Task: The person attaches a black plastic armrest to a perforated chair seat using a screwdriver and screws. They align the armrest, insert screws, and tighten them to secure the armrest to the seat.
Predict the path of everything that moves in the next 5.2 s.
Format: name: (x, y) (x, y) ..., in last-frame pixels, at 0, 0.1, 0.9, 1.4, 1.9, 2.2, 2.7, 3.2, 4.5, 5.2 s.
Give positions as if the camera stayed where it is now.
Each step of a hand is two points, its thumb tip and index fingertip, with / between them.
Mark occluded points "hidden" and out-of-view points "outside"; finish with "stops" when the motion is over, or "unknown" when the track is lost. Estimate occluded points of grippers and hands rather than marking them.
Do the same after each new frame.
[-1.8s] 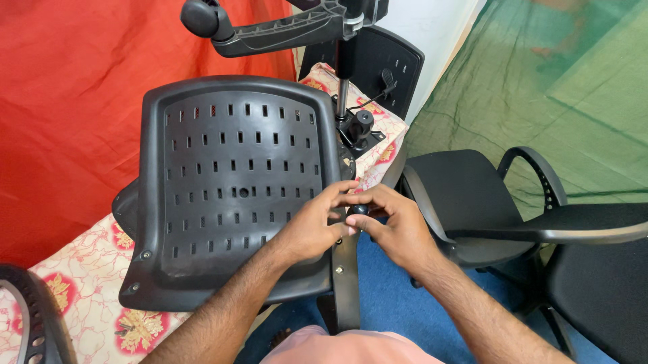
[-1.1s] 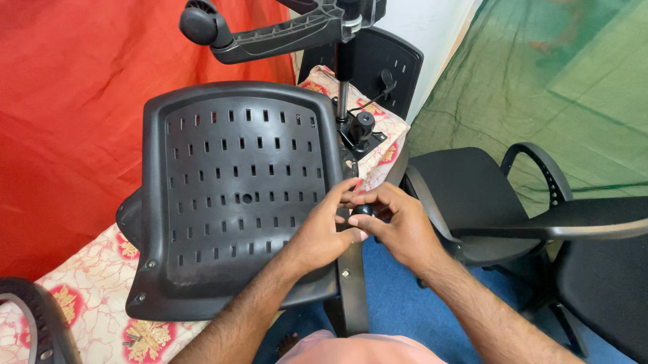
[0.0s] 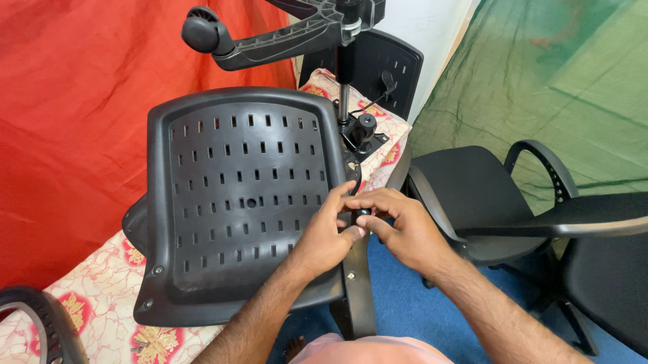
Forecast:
left hand: (361, 233)/(350, 183) (364, 237)/(347, 179) (354, 233)/(342, 181) (358, 233)/(344, 181) (357, 229)/(345, 186) (357, 228)/(344, 185) (355, 233)/(343, 183) (359, 228)/(348, 189) (356, 221)/(360, 208) (357, 223)/(354, 207)
right hand: (360, 227)/(349, 206) (352, 230)/(353, 209) (347, 227)/(361, 206) (349, 227)/(361, 207) (357, 222)/(350, 202) (349, 226)/(362, 208) (349, 229)/(361, 214) (360, 224)/(350, 205) (358, 214)/(342, 195) (362, 216)/(352, 199)

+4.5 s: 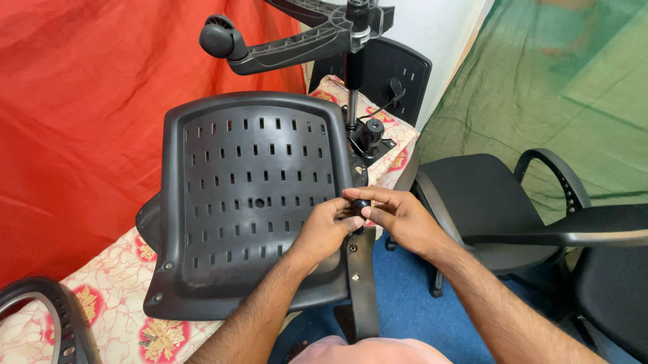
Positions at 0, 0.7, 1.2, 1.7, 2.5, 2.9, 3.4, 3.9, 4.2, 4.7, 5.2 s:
left hand: (361, 220)/(365, 207) (362, 223)/(359, 206) (364, 225)/(354, 202) (367, 226)/(353, 185) stops
right hand: (363, 213)/(347, 194) (367, 215)/(357, 198) (364, 215)/(355, 198) (355, 219)/(367, 204) (362, 218)/(358, 200) (354, 222)/(361, 206) (364, 217)/(354, 199) (367, 217)/(359, 200) (361, 217)/(364, 199) (366, 213)/(356, 197) (352, 220)/(366, 204)

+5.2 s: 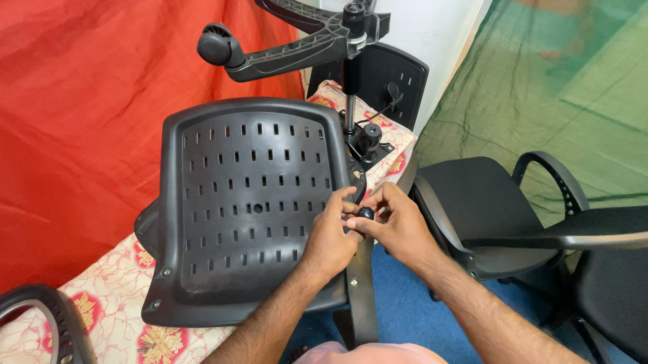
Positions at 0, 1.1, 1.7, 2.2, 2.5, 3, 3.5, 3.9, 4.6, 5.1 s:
right hand: (352, 223)/(366, 208) (361, 220)/(359, 202) (366, 216)/(353, 200) (354, 219)/(366, 204) (366, 218)/(359, 201) (360, 226)/(373, 211) (360, 221)/(364, 202) (364, 217)/(356, 203) (362, 217)/(364, 201) (355, 225)/(368, 209)

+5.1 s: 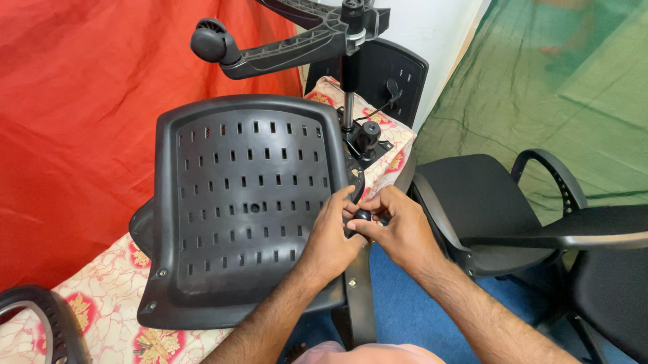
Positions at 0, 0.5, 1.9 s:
right hand: (353, 228)/(366, 212) (367, 225)/(355, 207) (364, 228)/(357, 209)

